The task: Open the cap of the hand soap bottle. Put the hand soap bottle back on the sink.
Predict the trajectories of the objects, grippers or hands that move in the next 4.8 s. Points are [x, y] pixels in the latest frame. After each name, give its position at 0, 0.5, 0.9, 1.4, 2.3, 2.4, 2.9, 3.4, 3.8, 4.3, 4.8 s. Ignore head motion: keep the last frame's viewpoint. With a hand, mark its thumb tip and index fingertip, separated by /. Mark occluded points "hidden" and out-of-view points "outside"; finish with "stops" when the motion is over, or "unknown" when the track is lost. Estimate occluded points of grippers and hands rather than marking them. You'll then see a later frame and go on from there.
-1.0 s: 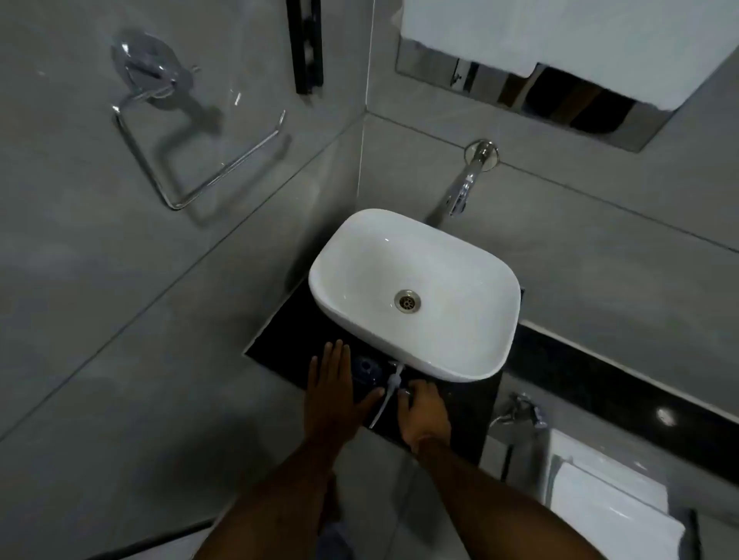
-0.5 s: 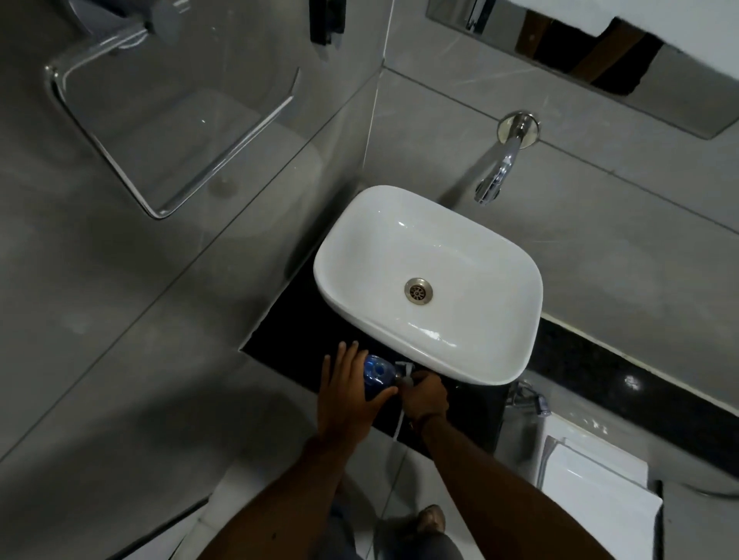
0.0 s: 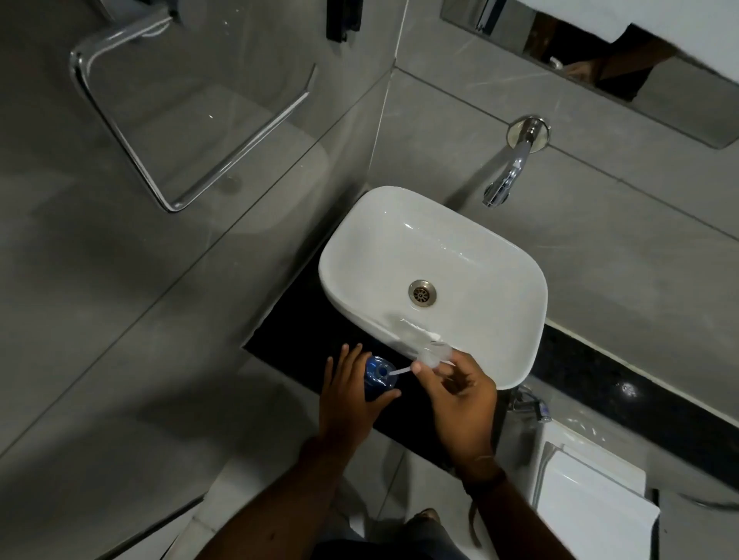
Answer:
blue hand soap bottle: [379, 375] [371, 376] [374, 376] [376, 376] [373, 375] [373, 376] [375, 374] [375, 375] [379, 378] [305, 327] [291, 322]
white pump cap with tube: [433, 352] [385, 367] [388, 369] [389, 369] [386, 372] [386, 372] [385, 371] [384, 369] [385, 371] [310, 318] [294, 314]
left hand: [399, 389]/[368, 354] [391, 383]/[368, 354] [391, 385]/[367, 356] [383, 378]/[367, 357] [383, 374]/[368, 357] [381, 373]/[368, 360] [389, 383]/[369, 356] [386, 382]/[368, 359] [400, 387]/[372, 354] [326, 335]/[296, 308] [313, 328]/[281, 302]
right hand: [416, 368]/[426, 352] [377, 376]/[379, 363] [377, 378]/[379, 366] [376, 396]/[403, 387] [367, 373]/[385, 378] [365, 369]/[386, 379] [381, 394]/[387, 358] [370, 387]/[382, 365] [398, 380]/[392, 373] [323, 327]/[323, 323] [309, 322]/[310, 321]

